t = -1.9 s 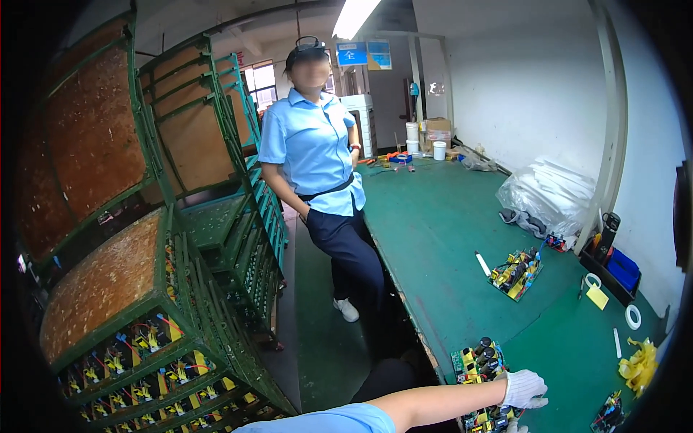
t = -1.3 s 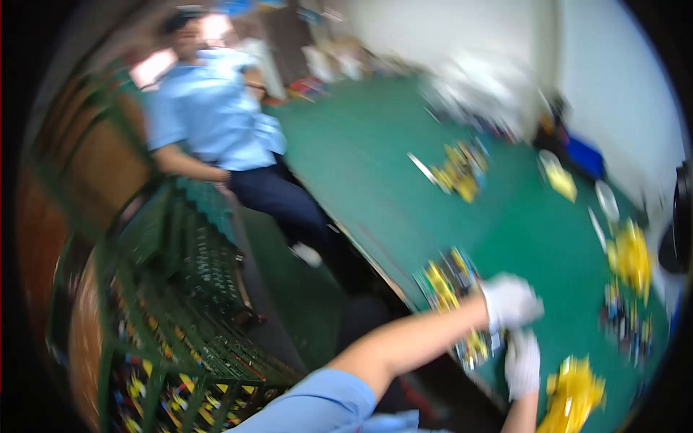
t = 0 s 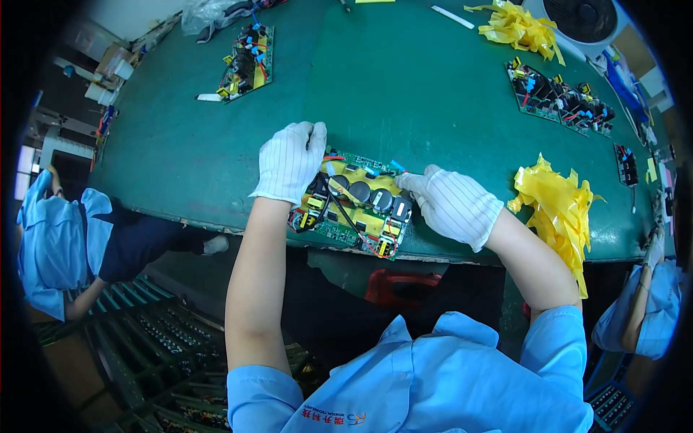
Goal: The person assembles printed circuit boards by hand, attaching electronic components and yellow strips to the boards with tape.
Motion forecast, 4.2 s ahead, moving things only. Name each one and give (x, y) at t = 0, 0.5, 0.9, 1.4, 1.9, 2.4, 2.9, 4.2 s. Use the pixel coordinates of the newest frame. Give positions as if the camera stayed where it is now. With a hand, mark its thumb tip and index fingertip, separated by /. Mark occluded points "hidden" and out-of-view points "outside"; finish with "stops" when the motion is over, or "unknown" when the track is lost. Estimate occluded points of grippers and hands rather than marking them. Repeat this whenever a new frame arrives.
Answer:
green circuit board with black capacitors: (349, 204) (350, 204) (350, 205) (346, 203) (340, 196) (345, 211) (329, 216) (333, 202)
left hand: (321, 126)/(311, 135) (329, 135)/(319, 149) (332, 134)/(323, 150) (332, 139)/(324, 150) (395, 205)/(369, 177) (403, 226)/(386, 188) (355, 251)/(338, 213) (372, 254)/(372, 255)
right hand: (424, 196)/(408, 183) (399, 174)/(388, 177) (396, 190)/(380, 189) (395, 189)/(381, 193) (423, 212)/(405, 205) (444, 297)/(449, 239) (374, 243)/(369, 214) (357, 218)/(374, 202)

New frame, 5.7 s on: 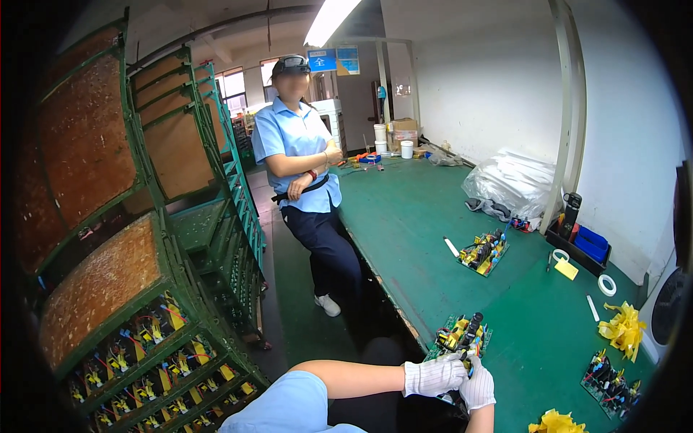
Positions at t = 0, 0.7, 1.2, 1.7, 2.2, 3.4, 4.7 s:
green circuit board with black capacitors: (457, 352) (460, 356) (464, 349) (472, 354) (482, 354) (455, 358) (463, 357)
yellow tape strip: hidden hidden (469, 349) (479, 342) (480, 343) (488, 317) outside
left hand: (453, 388)/(456, 385) (458, 379)/(458, 375) (451, 364)/(454, 360) (479, 325)/(480, 325) (466, 343)/(467, 347) (481, 293)/(482, 292) outside
right hand: (462, 372)/(469, 359) (466, 372)/(470, 358) (459, 370)/(474, 349) (460, 375)/(482, 353) (487, 347)/(499, 341) (482, 331)/(481, 333) (470, 337)/(482, 337)

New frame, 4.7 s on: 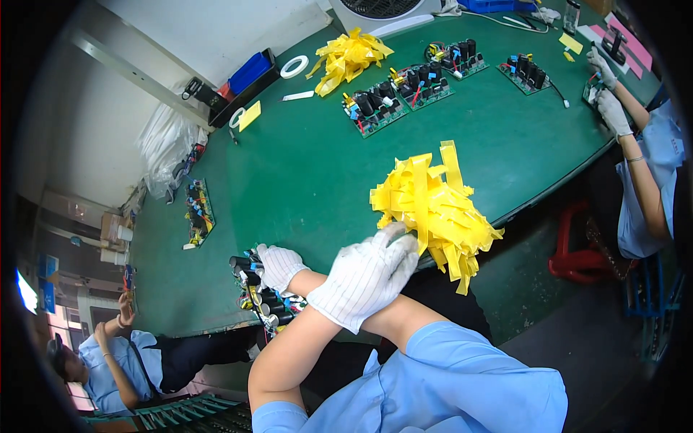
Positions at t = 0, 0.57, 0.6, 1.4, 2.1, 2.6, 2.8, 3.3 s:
left hand: (411, 257)/(409, 241) (435, 255)/(413, 238) (437, 258)/(415, 242) (265, 334)/(255, 324) (232, 331)/(229, 317) (282, 312)/(268, 301) (266, 314)/(257, 305) (256, 314)/(249, 302)
right hand: (258, 269)/(264, 252) (259, 268)/(265, 252) (260, 267)/(265, 252) (261, 249)/(271, 226) (289, 247)/(291, 231) (302, 243)/(296, 225) (315, 251)/(313, 229) (320, 245)/(320, 216)

